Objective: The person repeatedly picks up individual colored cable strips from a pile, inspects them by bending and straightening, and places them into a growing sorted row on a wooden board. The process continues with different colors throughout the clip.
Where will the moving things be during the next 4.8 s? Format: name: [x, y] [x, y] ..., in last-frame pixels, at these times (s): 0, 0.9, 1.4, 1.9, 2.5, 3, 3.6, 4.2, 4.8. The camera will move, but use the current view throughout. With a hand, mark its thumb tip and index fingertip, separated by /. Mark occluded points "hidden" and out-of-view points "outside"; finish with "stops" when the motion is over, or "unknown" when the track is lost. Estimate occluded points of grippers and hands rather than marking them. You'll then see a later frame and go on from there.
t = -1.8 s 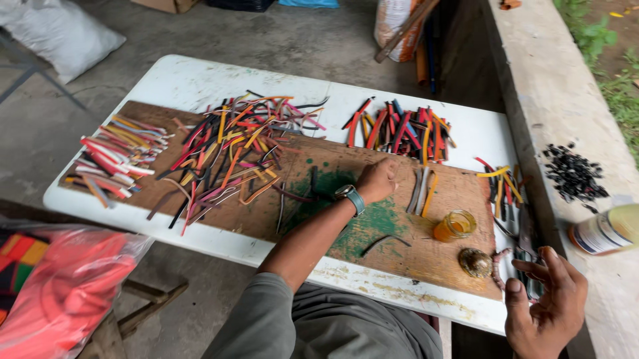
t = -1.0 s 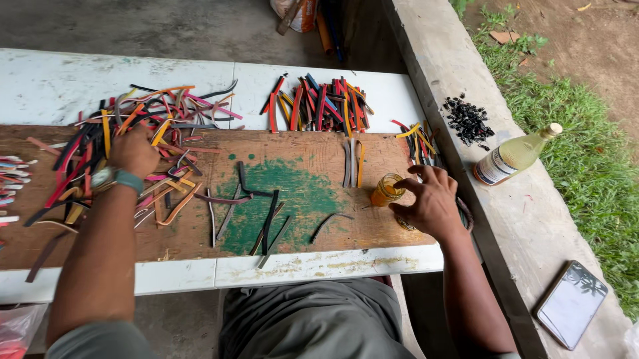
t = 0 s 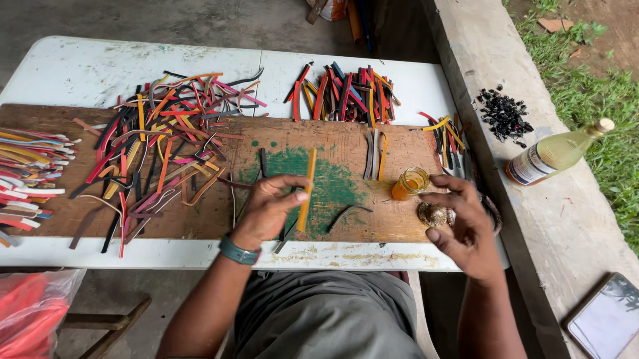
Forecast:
orange-yellow strip: [308, 189] [345, 229] [348, 234] [347, 233] [342, 225] [343, 221] [354, 224] [351, 217] [347, 214]
left hand: [305, 195]/[309, 182] [334, 236]/[348, 204] [337, 239]/[351, 208] [337, 238]/[352, 206] [331, 233]/[342, 202] [332, 236]/[343, 202] [339, 240]/[352, 201] [339, 232]/[350, 195] [336, 226]/[346, 188]
right hand: [426, 234]/[423, 201] [394, 253]/[376, 207] [376, 251]/[369, 209] [372, 256]/[365, 216] [394, 225]/[400, 201] [417, 203]/[415, 189] [377, 240]/[373, 182] [366, 271]/[356, 224] [354, 266]/[347, 229]

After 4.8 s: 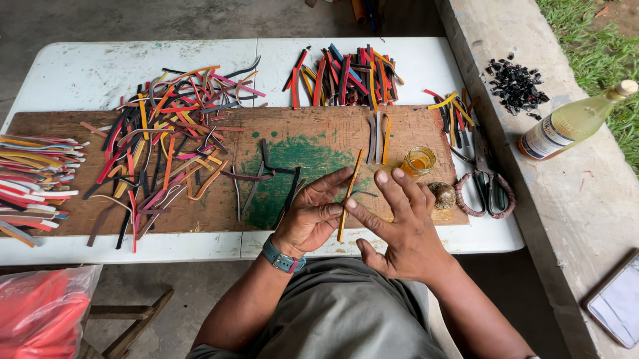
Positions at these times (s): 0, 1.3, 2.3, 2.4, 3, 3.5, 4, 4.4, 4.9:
orange-yellow strip: [348, 195] [344, 198] [374, 141] stops
yellow strip: hidden hidden hidden hidden hidden hidden hidden [259, 115] [252, 84]
left hand: [339, 209]/[349, 170] [335, 210]/[346, 173] [370, 148]/[366, 123] [369, 142]/[363, 116] [187, 113]/[186, 112] [187, 133]/[175, 128] [235, 117]/[228, 103] [256, 122]/[253, 117] [244, 92]/[245, 89]
right hand: [359, 247]/[350, 211] [347, 275]/[337, 241] [504, 199]/[523, 169] [501, 198]/[518, 172] [456, 191]/[475, 170] [442, 192]/[455, 171] [439, 202]/[449, 177] [441, 198]/[451, 170] [417, 185]/[424, 167]

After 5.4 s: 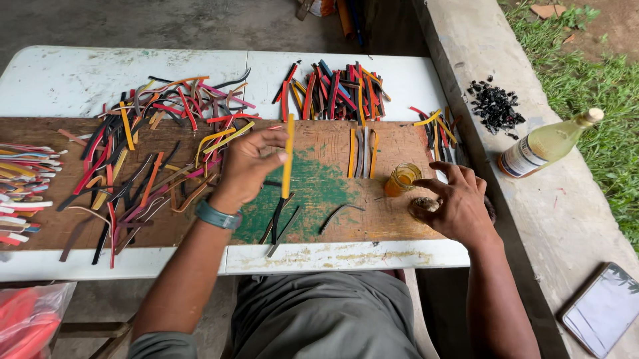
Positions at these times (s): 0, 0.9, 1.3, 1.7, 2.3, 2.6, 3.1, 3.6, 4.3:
yellow strip: [289, 157] [350, 229] [349, 230] [347, 227] [342, 220] [337, 220] [338, 222] [332, 217] [334, 214]
left hand: [285, 158]/[286, 139] [347, 223]/[361, 190] [346, 223]/[361, 193] [342, 218]/[355, 189] [335, 227]/[348, 193] [329, 227]/[341, 190] [328, 229]/[340, 196] [322, 225]/[332, 197] [324, 231]/[335, 195]
right hand: [411, 210]/[417, 184] [383, 238]/[385, 185] [381, 238]/[381, 192] [384, 230]/[384, 199] [412, 198]/[409, 187] [390, 229]/[389, 188] [362, 248]/[354, 198] [404, 206]/[409, 176] [410, 205]/[414, 182]

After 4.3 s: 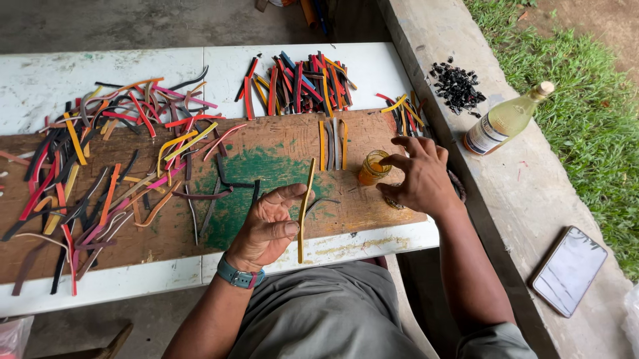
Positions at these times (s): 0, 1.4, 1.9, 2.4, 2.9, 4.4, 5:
yellow strip: [304, 209] [318, 214] [320, 214] [321, 216] [318, 207] [317, 198] [316, 192]
left hand: [295, 228]/[303, 189] [307, 225]/[319, 188] [308, 227]/[322, 190] [309, 225]/[322, 189] [306, 220]/[316, 192] [304, 234]/[315, 180] [301, 229]/[309, 190]
right hand: [381, 192]/[384, 168] [338, 244]/[330, 202] [341, 244]/[335, 202] [337, 246]/[335, 202] [328, 262]/[321, 221] [323, 272]/[315, 229] [382, 188]/[383, 174]

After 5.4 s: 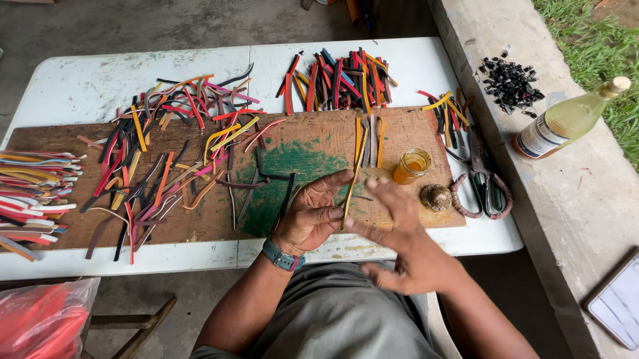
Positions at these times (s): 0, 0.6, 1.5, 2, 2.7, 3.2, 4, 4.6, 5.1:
yellow strip: [353, 179] [352, 148] [354, 139] stops
pale yellow-green strip: [237, 135] [237, 135] [237, 135] [255, 121] [200, 92] [333, 185] [368, 202] [366, 203] [356, 198]
left hand: [341, 210]/[351, 174] [344, 174]/[347, 142] [314, 137]/[315, 127] [251, 131]/[247, 127] [214, 93]/[210, 82] [336, 192]/[349, 162] [355, 210]/[368, 179] [351, 209]/[364, 180] [341, 216]/[357, 182]
right hand: [367, 271]/[350, 228] [419, 230]/[425, 183] [457, 211]/[474, 180] [422, 189]/[427, 164] [416, 194]/[420, 167] [402, 226]/[397, 172] [385, 220]/[389, 171] [383, 225]/[383, 186] [426, 180]/[425, 165]

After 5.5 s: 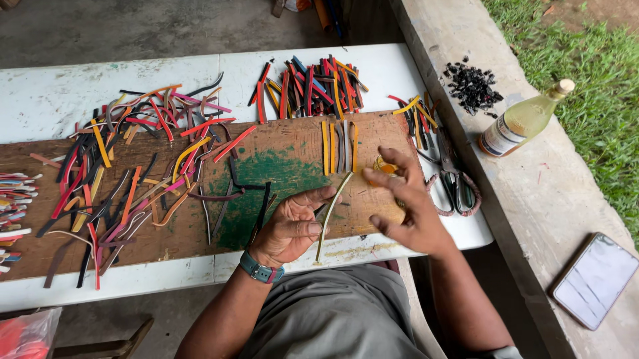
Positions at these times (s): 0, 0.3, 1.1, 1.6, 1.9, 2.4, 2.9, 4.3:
pale yellow-green strip: [329, 214] [327, 216] [319, 205] [321, 200] [326, 196] [321, 195] [325, 198] [325, 203]
left hand: [317, 229]/[332, 193] [318, 229]/[332, 191] [309, 219]/[318, 187] [313, 225]/[318, 189] [320, 221]/[322, 181] [315, 218]/[318, 178] [320, 222]/[322, 181] [314, 226]/[317, 196]
right hand: [372, 219]/[368, 178] [354, 230]/[353, 177] [354, 235]/[351, 212] [395, 184]/[394, 169] [355, 242]/[343, 184] [341, 254]/[329, 211] [339, 250]/[328, 201] [339, 241]/[334, 199]

